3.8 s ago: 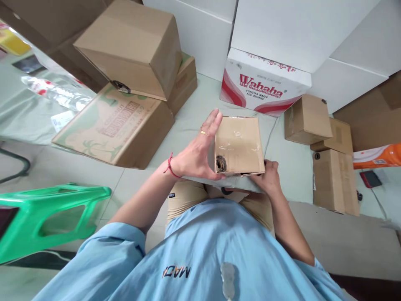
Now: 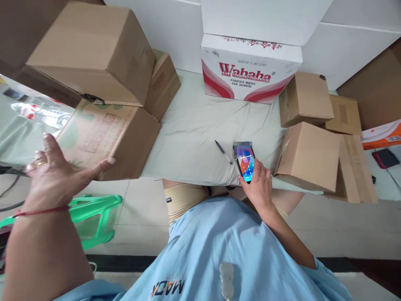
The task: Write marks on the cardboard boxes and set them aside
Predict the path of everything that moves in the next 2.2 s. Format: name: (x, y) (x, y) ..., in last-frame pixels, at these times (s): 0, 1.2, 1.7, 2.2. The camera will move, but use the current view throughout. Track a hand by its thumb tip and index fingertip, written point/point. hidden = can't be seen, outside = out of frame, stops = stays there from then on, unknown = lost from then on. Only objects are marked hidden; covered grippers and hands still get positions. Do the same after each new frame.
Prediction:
larger plain cardboard box: (95, 54) (95, 54) (113, 62) hidden
pen with black tip: (224, 152) (222, 149) (231, 158) (285, 176)
black smartphone: (246, 161) (254, 163) stops
right hand: (240, 174)/(254, 159) (228, 160)/(231, 156) (233, 170)/(232, 166) (272, 179)/(272, 179)

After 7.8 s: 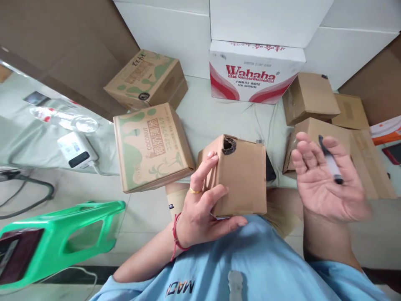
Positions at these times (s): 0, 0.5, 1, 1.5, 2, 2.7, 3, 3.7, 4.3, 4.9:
larger plain cardboard box: (235, 176) (231, 176) (231, 176) (232, 176) (232, 175) (229, 187) (221, 175) (237, 165) (237, 163) (221, 166)
pen with black tip: (330, 160) (257, 156) (265, 160) (278, 158) (274, 159) (264, 148) (238, 149) stops
black smartphone: (269, 167) (269, 167) (269, 167) (269, 167) (269, 167) (269, 167) (269, 167) (263, 157) (286, 167) (252, 171)
left hand: (245, 220)/(232, 193) (224, 202)/(227, 177) (226, 201)/(228, 172) (226, 202)/(231, 174) (225, 200)/(230, 174) (220, 218)/(215, 185) (209, 220)/(199, 179) (243, 196)/(224, 167) (236, 192)/(226, 165) (236, 193)/(224, 167)
right hand: (323, 172)/(325, 148) (245, 148)/(241, 143) (240, 155)/(237, 157) (255, 149)/(250, 152) (250, 148)/(248, 151) (257, 145)/(253, 142) (246, 152)/(240, 139) (256, 177)/(268, 164) (263, 195)/(294, 158) (236, 198)/(275, 154)

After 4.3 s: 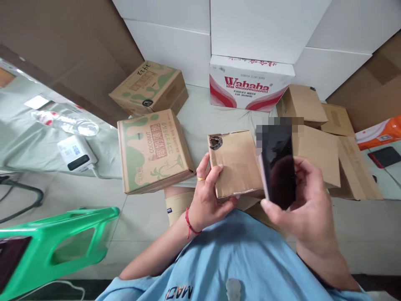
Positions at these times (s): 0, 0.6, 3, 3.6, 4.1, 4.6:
larger plain cardboard box: (234, 165) (219, 167) (329, 97) stops
green-printed coconut cardboard box: (155, 150) (155, 150) (155, 150) (168, 153) (220, 145) (229, 154)
black smartphone: (278, 166) (252, 172) (256, 161) stops
left hand: (234, 193)/(225, 166) (234, 193)/(223, 168) (122, 200)/(139, 196) (159, 180)/(152, 166) (193, 203)/(187, 190) (190, 203)/(176, 173)
right hand: (259, 194)/(286, 159) (234, 195)/(268, 154) (359, 116)/(366, 119) (196, 169)/(198, 156) (238, 187)/(241, 165) (237, 188)/(237, 181)

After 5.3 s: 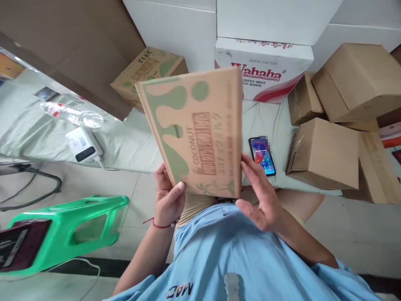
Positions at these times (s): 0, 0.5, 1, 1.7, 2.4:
green-printed coconut cardboard box: (197, 134) (210, 161) (222, 145) (231, 118) (220, 155)
right hand: (236, 202)/(243, 163) (215, 220)/(195, 208) (160, 184)/(141, 157) (253, 118)/(260, 92) (275, 167)/(251, 159)

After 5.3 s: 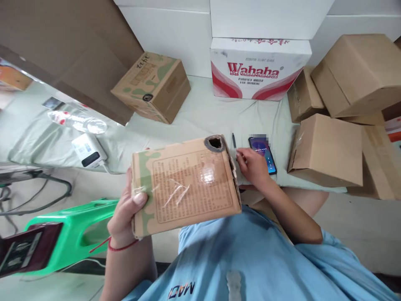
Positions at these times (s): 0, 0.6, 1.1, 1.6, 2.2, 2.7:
green-printed coconut cardboard box: (186, 184) (206, 168) (198, 173) (195, 170) (196, 166) (194, 169)
pen with black tip: (235, 146) (235, 143) (235, 140) (289, 121) (284, 111) (266, 118)
left hand: (146, 193)/(142, 153) (182, 198)/(184, 174) (225, 204)/(238, 171) (221, 196)/(233, 162) (221, 192)/(233, 160) (223, 195)/(234, 160)
right hand: (236, 156)/(233, 152) (230, 148)/(230, 148) (232, 151)/(231, 152) (280, 115)/(279, 117) (253, 118)/(248, 130) (230, 125)/(230, 128)

